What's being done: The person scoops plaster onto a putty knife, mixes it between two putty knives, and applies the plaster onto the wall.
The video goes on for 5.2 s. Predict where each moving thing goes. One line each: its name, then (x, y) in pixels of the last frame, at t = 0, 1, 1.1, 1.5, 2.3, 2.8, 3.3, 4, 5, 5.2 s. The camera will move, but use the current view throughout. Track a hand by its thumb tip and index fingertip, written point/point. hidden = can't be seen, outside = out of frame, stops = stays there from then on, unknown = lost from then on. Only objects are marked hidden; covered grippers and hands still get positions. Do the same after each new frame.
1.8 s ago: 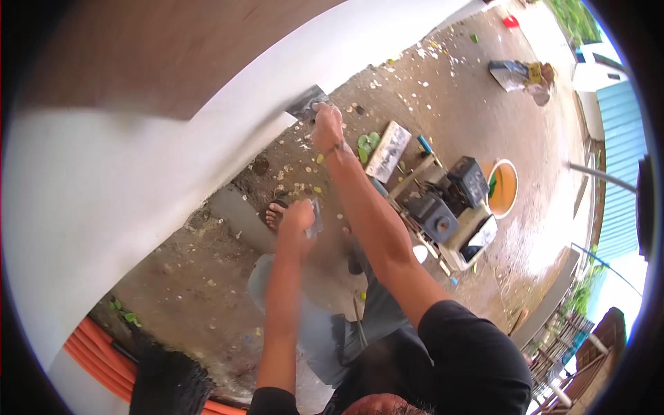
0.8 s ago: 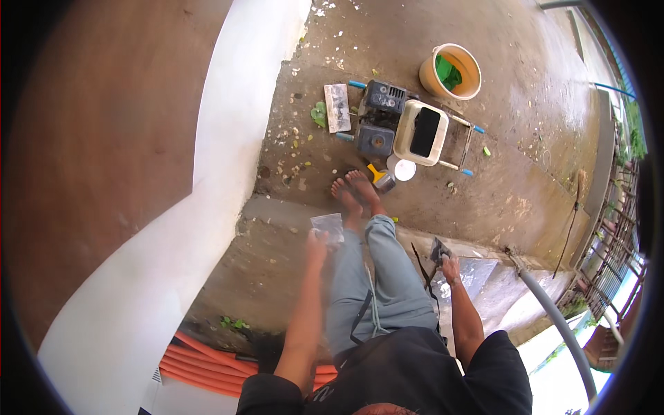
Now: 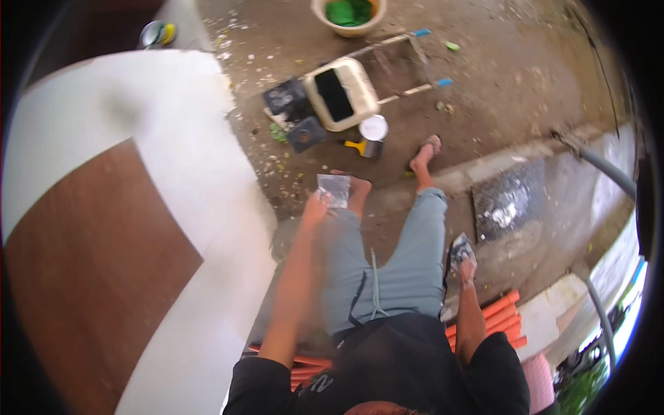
metal putty knife: (334, 190) (445, 152) (447, 155) (468, 166) (478, 180) (523, 203) (563, 203) (478, 155) (220, 236) (225, 241)
metal putty knife: (461, 250) (503, 215) (503, 212) (502, 211) (493, 219) (536, 233) (570, 219) (544, 170) (216, 261) (216, 272)
left hand: (327, 193)/(323, 191) (445, 155)/(436, 155) (448, 158)/(439, 158) (468, 168)/(461, 168) (480, 178)/(474, 176) (524, 195)/(521, 190) (565, 201)/(562, 195) (463, 158)/(463, 140) (218, 254)/(227, 239) (218, 256)/(226, 244)
right hand: (464, 253)/(464, 247) (502, 218)/(507, 217) (503, 214)/(507, 212) (500, 216)/(503, 212) (493, 224)/(492, 222) (536, 245)/(538, 243) (570, 230)/(568, 225) (547, 185)/(547, 178) (235, 266)/(212, 265) (223, 269)/(212, 268)

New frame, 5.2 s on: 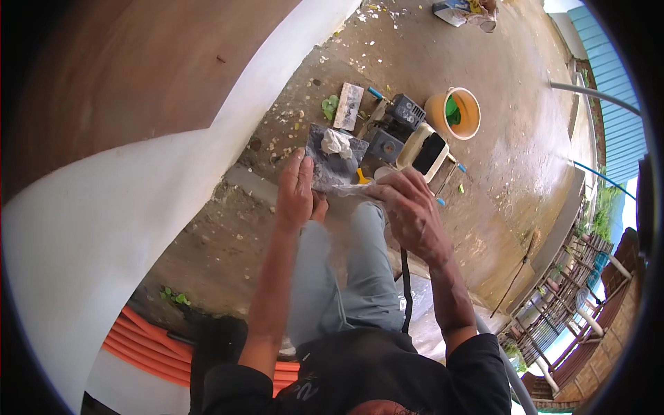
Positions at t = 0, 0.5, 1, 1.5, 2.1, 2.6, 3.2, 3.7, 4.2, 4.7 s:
metal putty knife: (334, 158) (308, 145) (317, 136) (341, 94) (273, 125) (249, 139) (224, 148) (232, 157) stops
metal putty knife: (351, 190) (366, 150) (349, 100) (288, 110) (282, 100) (287, 96) (276, 80) (278, 83) (276, 72) (271, 71)
left hand: (306, 159)/(309, 154) (284, 145)/(295, 143) (294, 136)/(300, 131) (327, 95)/(330, 90) (256, 122)/(258, 120) (230, 141)/(220, 138) (212, 150)/(200, 145) (216, 156)/(208, 151) (214, 159)/(212, 155) (215, 159)/(203, 154)
right hand: (387, 203)/(374, 188) (380, 134)/(368, 128) (362, 93)/(355, 91) (297, 111)/(293, 107) (288, 103)/(286, 98) (296, 99)/(291, 94) (276, 90)/(275, 82) (281, 88)/(278, 83) (275, 90)/(275, 76) (273, 87)/(271, 71)

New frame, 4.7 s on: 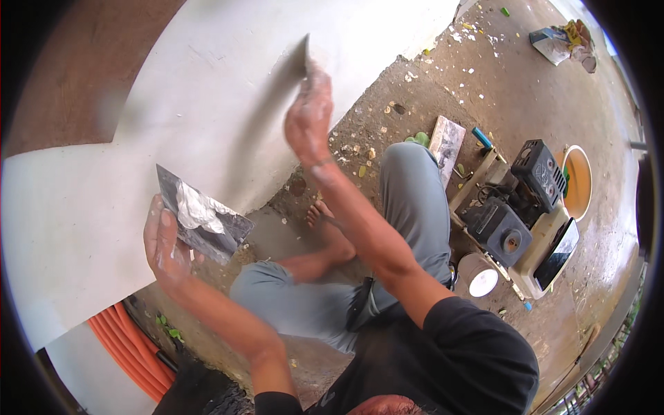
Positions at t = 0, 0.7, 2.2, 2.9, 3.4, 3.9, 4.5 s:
metal putty knife: (202, 215) (205, 223) (199, 222) (192, 225) (197, 223) (202, 226) (211, 227)
metal putty knife: (308, 54) (326, 94) (286, 95) (338, 94) (320, 111) (292, 122) (275, 92)
left hand: (158, 210)/(160, 192) (162, 222)/(162, 199) (159, 217)/(160, 197) (152, 223)/(156, 205) (156, 225)/(156, 204) (155, 228)/(154, 202) (164, 224)/(163, 195)
right hand: (309, 85)/(308, 54) (324, 111)/(326, 87) (298, 120)/(292, 96) (344, 100)/(339, 88) (317, 129)/(316, 108) (312, 128)/(312, 106) (290, 125)/(288, 99)

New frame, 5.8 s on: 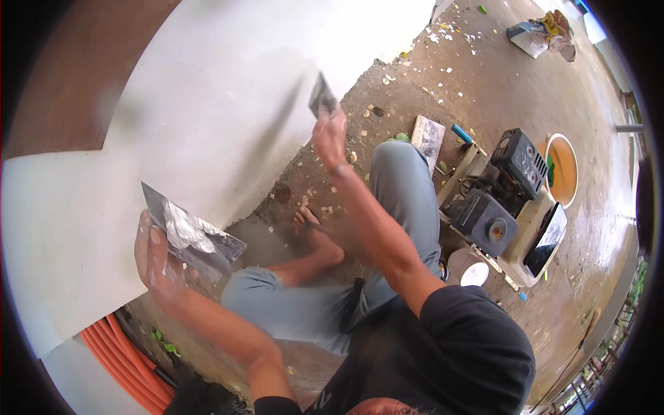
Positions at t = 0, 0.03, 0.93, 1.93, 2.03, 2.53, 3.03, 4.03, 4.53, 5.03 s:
metal putty knife: (193, 232) (197, 223) (193, 221) (244, 182) (248, 177) (257, 152) (179, 224) (238, 147) (222, 172) (156, 196)
metal putty knife: (322, 95) (339, 91) (329, 71) (266, 148) (268, 141) (338, 99) (226, 91) (253, 160) (305, 124) (223, 86)
left hand: (154, 220)/(156, 196) (152, 219)/(154, 196) (153, 225)/(154, 206) (219, 167)/(232, 153) (222, 162)/(234, 149) (225, 153)/(234, 149) (140, 248)/(141, 238) (212, 157)/(220, 152) (185, 179)/(193, 175) (115, 219)/(123, 199)
right hand: (323, 104)/(319, 96) (337, 98)/(334, 95) (331, 72)/(330, 78) (311, 175)/(273, 159) (291, 170)/(274, 156) (353, 109)/(343, 101) (247, 118)/(233, 90) (305, 177)/(258, 154) (329, 125)/(312, 117) (232, 117)/(211, 86)

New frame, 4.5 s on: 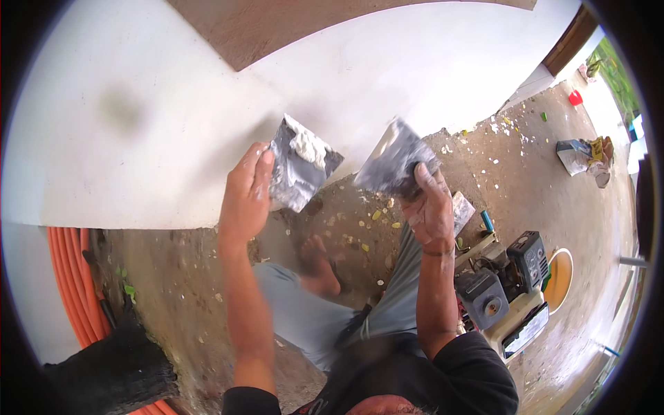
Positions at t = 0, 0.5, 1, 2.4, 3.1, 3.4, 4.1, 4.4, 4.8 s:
metal putty knife: (301, 163) (231, 150) (210, 169) (206, 192) (218, 188) (220, 189) (221, 195) (209, 192) (204, 192)
metal putty knife: (395, 160) (336, 91) (314, 103) (337, 113) (369, 48) (359, 46) (332, 139) (405, 55) (269, 137)
left hand: (268, 151)/(268, 151) (183, 148)/(189, 134) (186, 184)/(157, 163) (159, 191)/(164, 170) (178, 190)/(179, 173) (179, 189)/(178, 174) (177, 195)/(176, 177) (171, 194)/(170, 181) (165, 190)/(167, 180)
right hand: (414, 170)/(403, 157) (325, 120)/(331, 85) (323, 142)/(319, 101) (342, 137)/(325, 116) (389, 73)/(371, 42) (389, 64)/(371, 33) (353, 155)/(341, 131) (403, 99)/(414, 61) (289, 174)/(281, 138)

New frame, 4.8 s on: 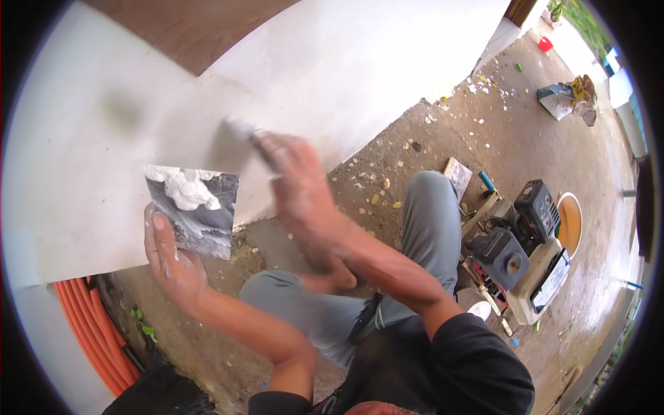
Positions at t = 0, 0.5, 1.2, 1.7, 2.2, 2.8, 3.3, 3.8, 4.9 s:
metal putty knife: (194, 210) (255, 172) (208, 187) (205, 188) (207, 187) (207, 190) (215, 189) (213, 189) (177, 204)
metal putty knife: (249, 138) (299, 179) (338, 54) (353, 55) (346, 52) (291, 100) (320, 123) (292, 134) (333, 112)
left hand: (153, 216)/(155, 206) (224, 172)/(233, 169) (168, 197)/(184, 186) (167, 201)/(177, 189) (166, 204)/(179, 192) (167, 204)/(172, 193) (170, 206)/(173, 195) (166, 204)/(172, 191) (144, 224)/(144, 213)
right hand: (277, 172)/(262, 136) (330, 202)/(300, 169) (348, 96)/(347, 55) (354, 64)/(344, 58) (355, 76)/(347, 47) (316, 128)/(297, 93) (332, 141)/(321, 120) (307, 161)/(299, 125) (329, 143)/(330, 109)

